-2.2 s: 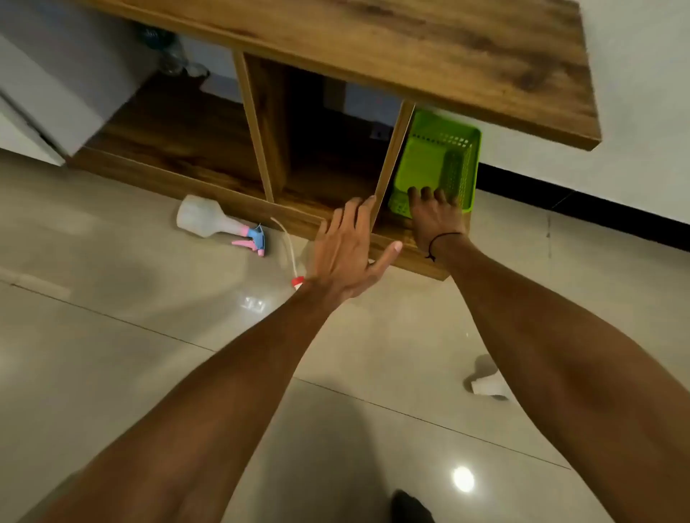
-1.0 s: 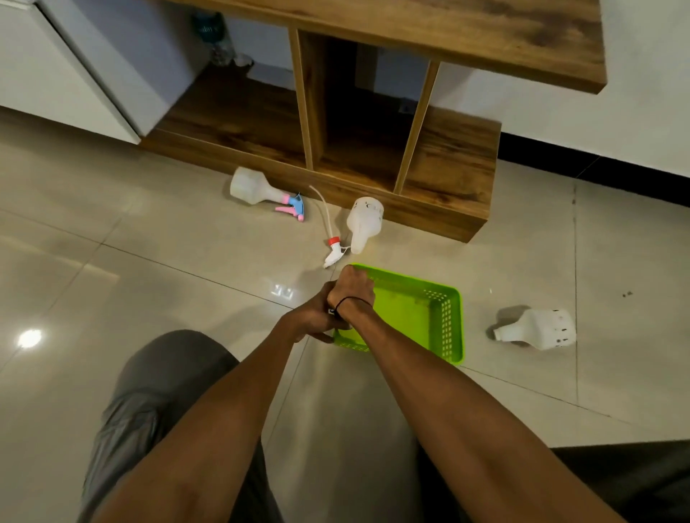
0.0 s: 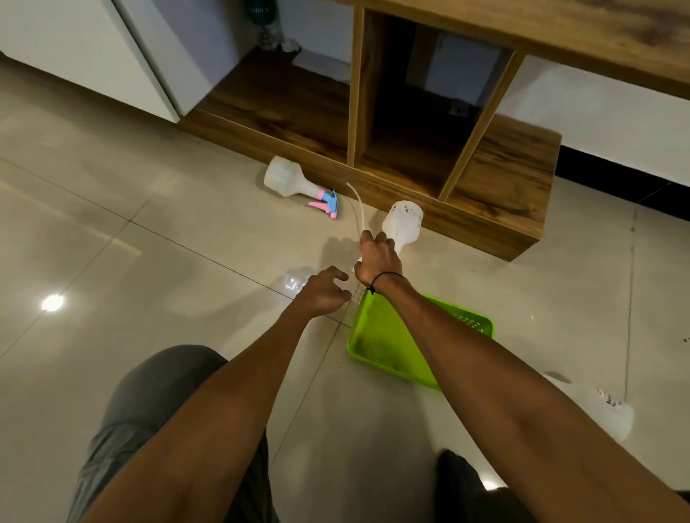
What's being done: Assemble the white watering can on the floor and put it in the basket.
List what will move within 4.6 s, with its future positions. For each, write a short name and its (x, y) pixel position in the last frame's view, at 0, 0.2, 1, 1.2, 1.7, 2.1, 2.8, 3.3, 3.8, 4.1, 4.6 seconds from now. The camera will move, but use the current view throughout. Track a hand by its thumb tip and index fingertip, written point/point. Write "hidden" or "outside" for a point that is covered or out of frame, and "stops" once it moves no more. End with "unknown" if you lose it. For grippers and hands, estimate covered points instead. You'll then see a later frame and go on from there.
white spray head with red collar: (363, 253) (366, 247) (377, 224) (415, 213) (522, 225) (564, 216) (573, 201) (505, 230) (479, 246) (484, 245) (504, 230)
white plastic bottle body: (402, 224) (402, 224) (402, 224) (402, 224) (494, 284) (496, 265) (501, 260) (523, 264) (527, 279) (534, 282) (522, 261)
left hand: (349, 293)/(346, 279) (352, 292)/(345, 281) (350, 264)/(355, 255) (377, 259)/(396, 252) (452, 298)/(444, 273) (464, 261)/(453, 249) (462, 261)/(456, 247) (476, 262)/(466, 250) (477, 267)/(462, 259) (482, 269)/(472, 255) (468, 287)/(461, 222)
right hand: (360, 266)/(366, 241) (351, 273)/(361, 237) (369, 225)/(378, 216) (408, 217)/(417, 209) (508, 229)/(518, 223) (545, 219)/(550, 215) (560, 201)/(562, 231) (496, 237)/(503, 238) (474, 262)/(489, 258) (473, 264)/(485, 258) (482, 245)/(494, 250)

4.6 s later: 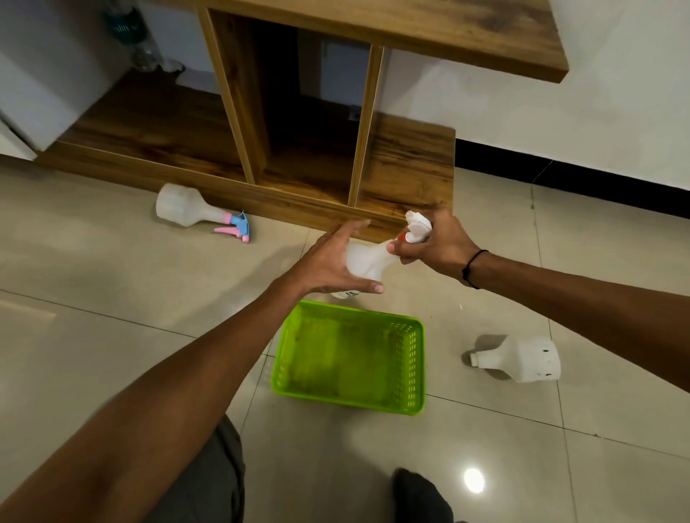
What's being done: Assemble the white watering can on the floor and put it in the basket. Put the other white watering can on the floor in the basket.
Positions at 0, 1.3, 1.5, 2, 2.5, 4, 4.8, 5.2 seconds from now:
white spray head with red collar: (416, 226) (431, 223) (440, 213) (438, 212) (434, 224) (309, 309) stops
white plastic bottle body: (363, 264) (372, 252) (362, 236) (352, 241) (353, 259) (316, 331) stops
left hand: (384, 291)/(369, 225) (388, 288)/(368, 227) (328, 200)/(339, 218) (323, 210)/(350, 219) (340, 272)/(344, 244) (265, 294)/(286, 270) (212, 274)/(217, 267) (187, 292)/(192, 286)
right hand: (389, 246)/(402, 248) (393, 233)/(402, 247) (401, 223)/(405, 233) (397, 222)/(397, 232) (393, 234)/(408, 243) (344, 308)/(320, 278) (256, 254)/(238, 237) (243, 243)/(220, 228)

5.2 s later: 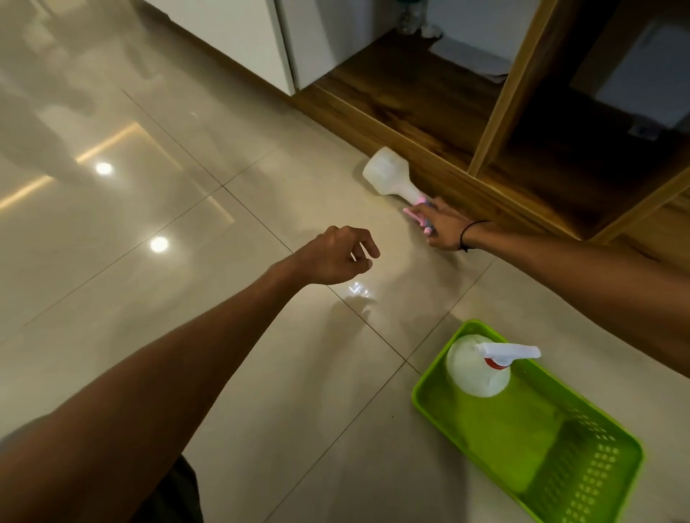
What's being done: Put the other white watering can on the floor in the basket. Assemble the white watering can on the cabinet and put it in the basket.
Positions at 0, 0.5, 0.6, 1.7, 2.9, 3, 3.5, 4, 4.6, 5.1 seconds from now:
white spray bottle with pink and blue head: (397, 181) (424, 206) (426, 215) (652, 419) (538, 417) stops
left hand: (368, 262)/(373, 257) (384, 259)/(391, 250) (396, 259)/(403, 237) (579, 305)/(580, 304) (567, 319)/(566, 320) (570, 315)/(570, 316) (678, 336)/(686, 328) outside outside outside
right hand: (427, 233)/(411, 208) (435, 259)/(438, 243) (445, 265)/(446, 242) outside (558, 448)/(550, 389) (558, 458)/(545, 392) outside outside outside outside

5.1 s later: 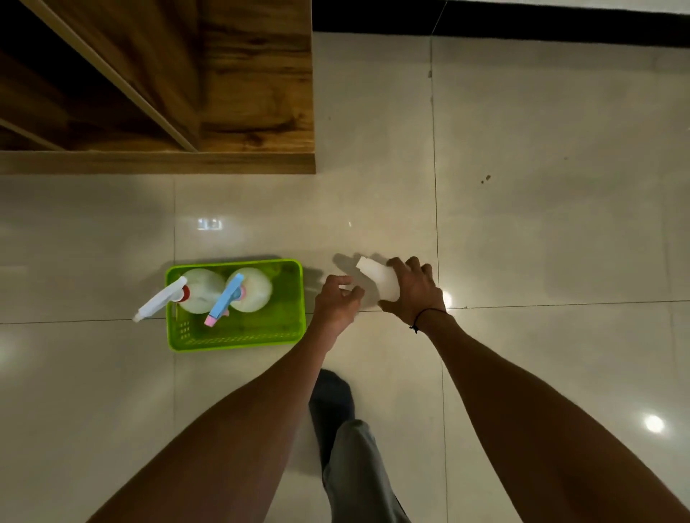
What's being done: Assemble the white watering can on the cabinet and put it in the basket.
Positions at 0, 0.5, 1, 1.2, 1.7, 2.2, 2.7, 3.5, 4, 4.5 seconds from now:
white plastic bottle body: (382, 279) (232, 240) outside outside outside outside outside outside outside outside
left hand: (362, 286)/(355, 281) (264, 244)/(244, 248) outside outside outside outside outside outside outside outside
right hand: (379, 308)/(391, 268) (232, 305)/(254, 236) outside outside outside outside unknown

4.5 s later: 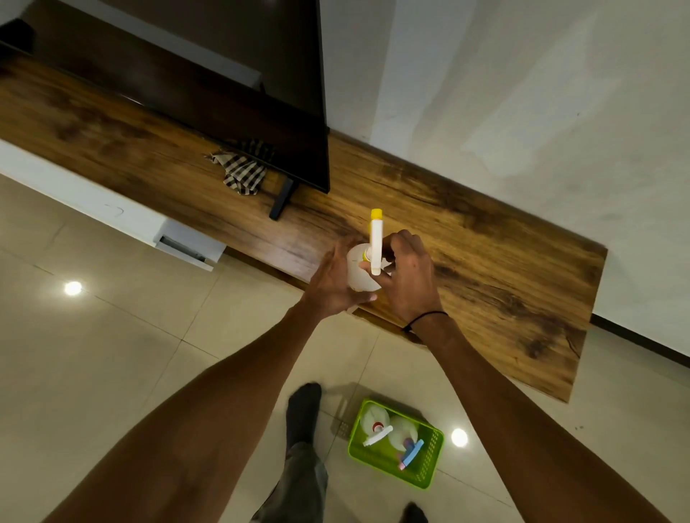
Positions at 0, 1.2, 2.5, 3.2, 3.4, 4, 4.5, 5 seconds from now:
white plastic bottle body: (362, 269) (393, 298) (464, 352) (514, 454) (519, 476) (492, 480) (493, 520) (478, 521)
yellow and white spray head: (375, 243) (445, 296) (544, 365) (620, 475) (605, 495) (575, 513) (556, 522) (513, 519)
left hand: (379, 297)/(359, 244) (395, 332)/(389, 271) (458, 391)/(463, 325) (512, 497)/(506, 425) (523, 521)/(513, 443) (490, 521)/(488, 452) outside/(475, 470) outside/(446, 472)
right hand: (366, 262)/(385, 258) (457, 306)/(450, 267) (550, 367)/(567, 309) (626, 471)/(622, 419) (622, 519)/(605, 458) (594, 466)/(584, 463) (558, 497)/(561, 493) (515, 521)/(527, 512)

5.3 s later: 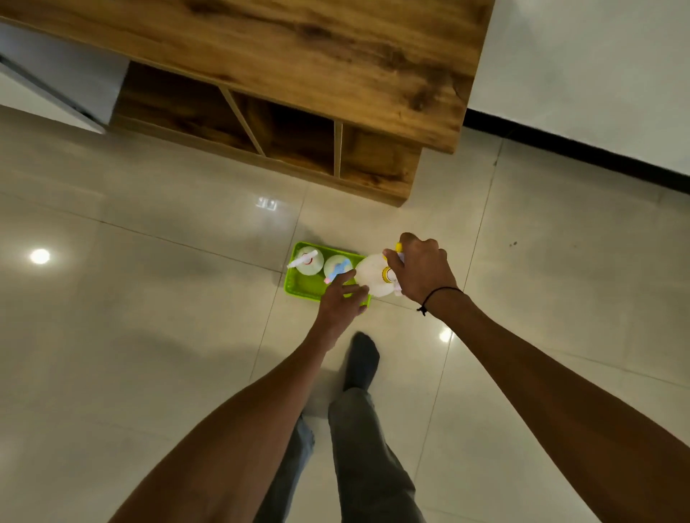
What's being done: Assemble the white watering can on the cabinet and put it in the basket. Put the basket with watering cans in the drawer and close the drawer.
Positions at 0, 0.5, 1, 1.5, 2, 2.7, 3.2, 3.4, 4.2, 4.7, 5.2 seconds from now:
green plastic basket: (328, 274) (328, 274) (328, 274) (328, 274) (328, 271) (206, 208) (116, 190) (97, 181) (132, 189) (90, 172) (90, 172)
white spray head with red collar: (303, 259) (303, 259) (303, 259) (303, 259) (297, 251) (151, 212) (72, 216) (58, 207) (105, 214) (43, 188) hidden
white plastic bottle body: (310, 261) (310, 261) (310, 261) (310, 261) (304, 257) (170, 215) (88, 211) (70, 202) (112, 210) (50, 188) hidden
white spray bottle with pink and blue head: (337, 269) (337, 269) (337, 269) (337, 269) (333, 262) (204, 196) (112, 181) (94, 174) (127, 184) (77, 166) (77, 166)
white plastic bottle body: (374, 275) (361, 295) (349, 294) (349, 293) (346, 286) (233, 205) (138, 170) (115, 160) (148, 170) (124, 162) (124, 162)
yellow and white spray head: (394, 271) (375, 293) (358, 288) (359, 292) (359, 284) (243, 193) (147, 159) (125, 148) (152, 158) (113, 149) (113, 149)
left hand: (367, 291)/(359, 276) (346, 293)/(352, 293) (338, 295)/(344, 297) (310, 296)/(295, 296) (294, 279)/(291, 274) (174, 253)/(172, 249) (111, 245)/(97, 237) (104, 239)/(93, 233) (132, 233)/(121, 231) (14, 195)/(29, 197) outside
right hand: (387, 251)/(402, 254) (368, 282)/(381, 287) (348, 287)/(362, 287) (350, 285)/(366, 282) (363, 281)/(364, 277) (247, 192)/(249, 185) (149, 154)/(146, 150) (93, 137)/(120, 141) (156, 154)/(154, 156) (76, 99)/(79, 100) (47, 92)/(42, 91)

